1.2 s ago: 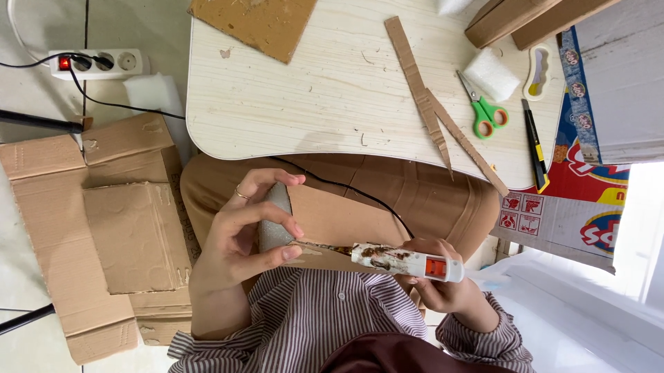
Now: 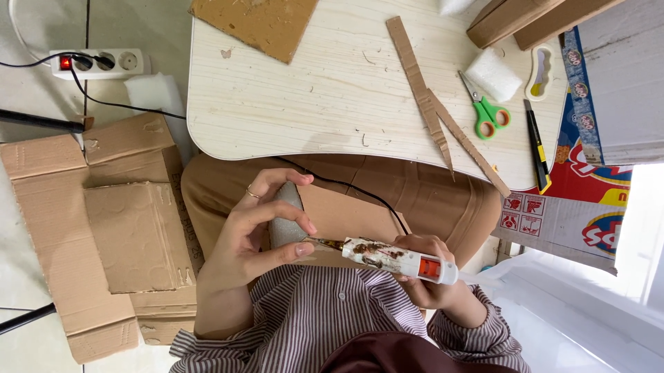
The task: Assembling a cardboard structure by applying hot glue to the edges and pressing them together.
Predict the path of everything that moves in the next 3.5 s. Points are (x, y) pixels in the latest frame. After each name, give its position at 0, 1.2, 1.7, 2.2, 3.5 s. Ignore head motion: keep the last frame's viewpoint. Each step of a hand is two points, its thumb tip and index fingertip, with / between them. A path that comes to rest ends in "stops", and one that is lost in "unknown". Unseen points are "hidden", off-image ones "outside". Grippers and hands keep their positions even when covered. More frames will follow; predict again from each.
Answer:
white hot glue gun: (398, 260) (433, 268) (414, 268) (413, 270) outside
long cardboard box with foam end: (340, 226) (336, 227) (338, 229) (338, 228) (288, 240)
left hand: (312, 246)/(311, 234) (296, 249)/(295, 239) (304, 254)/(301, 242) (304, 250)/(304, 241) (201, 257)/(198, 242)
right hand: (403, 274)/(405, 247) (442, 283)/(438, 262) (425, 282)/(419, 252) (426, 284)/(419, 253) (372, 42)/(384, 27)

